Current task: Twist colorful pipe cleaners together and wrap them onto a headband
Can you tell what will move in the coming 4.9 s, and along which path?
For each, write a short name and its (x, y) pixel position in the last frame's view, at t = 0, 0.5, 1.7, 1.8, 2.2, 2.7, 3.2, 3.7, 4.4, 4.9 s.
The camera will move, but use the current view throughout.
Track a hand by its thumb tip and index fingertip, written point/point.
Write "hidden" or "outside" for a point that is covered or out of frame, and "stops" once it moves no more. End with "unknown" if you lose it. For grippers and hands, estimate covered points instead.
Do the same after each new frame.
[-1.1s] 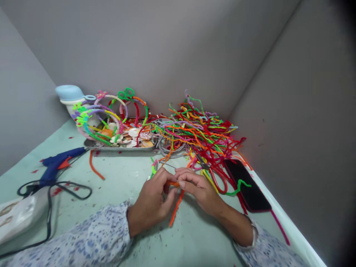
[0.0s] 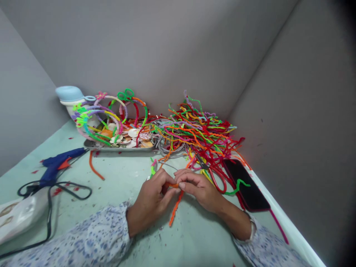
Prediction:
metal headband partly wrapped in pink, green and orange pipe cleaners: (175, 185) (174, 185) (176, 181) (176, 181) (176, 181) (175, 181) (176, 181) (180, 168) (182, 152) (170, 171)
left hand: (177, 188)/(174, 189) (176, 187)/(171, 192) (172, 183)/(175, 184) (172, 182)/(175, 184) (172, 183)/(175, 185) (172, 183)/(174, 186) (172, 183)/(175, 188) (165, 173)/(169, 160) (168, 162)/(169, 167) (169, 169)/(164, 176)
right hand: (179, 184)/(176, 188) (180, 186)/(174, 189) (177, 184)/(178, 182) (177, 184)/(177, 182) (178, 183)/(178, 182) (177, 183)/(177, 183) (178, 184)/(177, 184) (192, 169)/(189, 168) (194, 153)/(188, 152) (179, 168)/(175, 171)

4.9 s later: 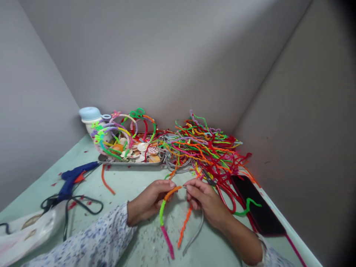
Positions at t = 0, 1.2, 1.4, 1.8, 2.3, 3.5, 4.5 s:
metal headband partly wrapped in pink, green and orange pipe cleaners: (178, 188) (176, 196) (178, 191) (181, 185) (181, 185) (179, 191) (176, 188)
left hand: (177, 186)/(173, 193) (181, 188)/(176, 202) (178, 183)/(177, 195) (177, 184)/(177, 193) (178, 186)/(176, 193) (182, 186)/(177, 197) (178, 180)/(178, 193)
right hand: (187, 185)/(183, 187) (184, 192)/(184, 196) (187, 188)/(187, 192) (191, 183)/(191, 187) (190, 185)/(185, 184) (187, 190)/(181, 191) (189, 187)/(183, 188)

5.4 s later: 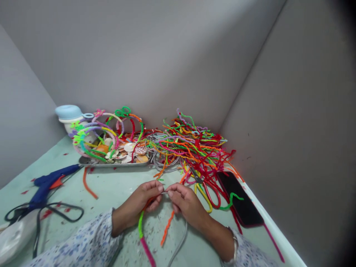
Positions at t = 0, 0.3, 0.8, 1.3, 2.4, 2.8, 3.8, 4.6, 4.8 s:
metal headband partly wrapped in pink, green and orange pipe cleaners: (164, 193) (164, 193) (163, 194) (164, 185) (163, 188) (159, 185) (170, 199) stops
light purple pipe cleaner: hidden hidden hidden hidden hidden hidden (206, 112) (180, 170) (182, 170)
left hand: (165, 186)/(162, 191) (167, 187)/(164, 190) (166, 188)/(164, 187) (159, 180)/(164, 185) (165, 184)/(162, 196) (163, 182)/(161, 195) (170, 197)/(170, 199) (167, 188)/(167, 197) (164, 185)/(167, 196)
right hand: (168, 191)/(166, 194) (170, 191)/(166, 194) (169, 192)/(165, 194) (178, 183)/(173, 184) (172, 187)/(168, 189) (173, 180)/(170, 187) (209, 105)/(208, 104) (182, 157)/(183, 160) (189, 154)/(190, 153)

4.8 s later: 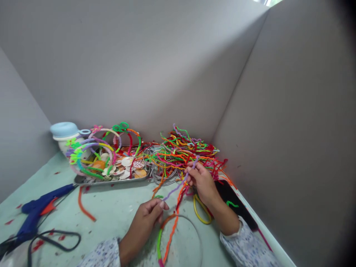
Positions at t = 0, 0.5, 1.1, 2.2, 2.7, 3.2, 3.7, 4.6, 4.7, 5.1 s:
light purple pipe cleaner: (181, 184) (182, 181) (183, 180) (187, 181) (185, 182) (187, 182) (188, 184) stops
left hand: (165, 200)/(169, 211) (164, 198)/(168, 212) (164, 198)/(167, 214) (164, 200)/(166, 219) (160, 197)/(162, 217) (162, 198)/(162, 222) (160, 197)/(168, 210) (167, 218)/(164, 234) (170, 221)/(165, 238) (168, 205)/(173, 220)
right hand: (187, 167)/(188, 166) (199, 159)/(197, 160) (202, 157)/(200, 161) (207, 156)/(209, 164) (205, 159)/(209, 164) (211, 155)/(213, 164) (206, 157)/(210, 164) (212, 155)/(213, 161) (208, 155)/(210, 162) (207, 155)/(208, 162)

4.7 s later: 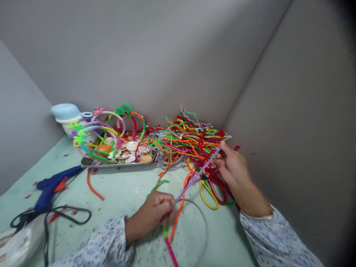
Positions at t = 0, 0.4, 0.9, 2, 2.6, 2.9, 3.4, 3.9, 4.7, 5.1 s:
light purple pipe cleaner: (199, 174) (196, 172) (193, 172) (195, 168) (191, 170) (189, 168) (187, 174) (190, 169) stops
left hand: (176, 204)/(171, 219) (174, 189)/(179, 203) (177, 190)/(180, 193) (175, 188)/(178, 200) (174, 188)/(178, 195) (174, 187)/(176, 198) (171, 187)/(179, 196) (173, 187)/(174, 193) (171, 188)/(171, 192) (170, 186)/(171, 191)
right hand: (220, 139)/(221, 147) (218, 139)/(219, 147) (210, 143)/(211, 148) (215, 144)/(215, 147) (192, 157)/(192, 162) (199, 151)/(195, 154) (198, 155)/(192, 157) (205, 147)/(204, 151) (215, 143)/(213, 145) (213, 143)/(210, 148)

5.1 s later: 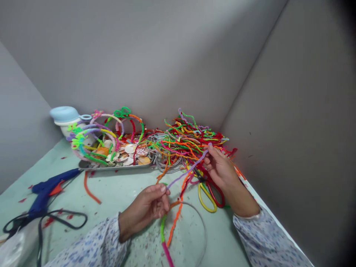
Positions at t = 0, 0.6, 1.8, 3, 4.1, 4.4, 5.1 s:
light purple pipe cleaner: (188, 171) (190, 170) (163, 215) (145, 220) (141, 225) (140, 226) (141, 228)
left hand: (168, 188)/(169, 194) (170, 190)/(168, 197) (171, 197)/(167, 206) (168, 188)/(168, 197) (169, 189)/(167, 195) stops
right hand: (210, 145)/(208, 149) (213, 145)/(213, 148) (181, 165)/(178, 169) (172, 178)/(168, 179) (171, 188)/(168, 190) (172, 189)/(168, 191) (173, 191)/(169, 192)

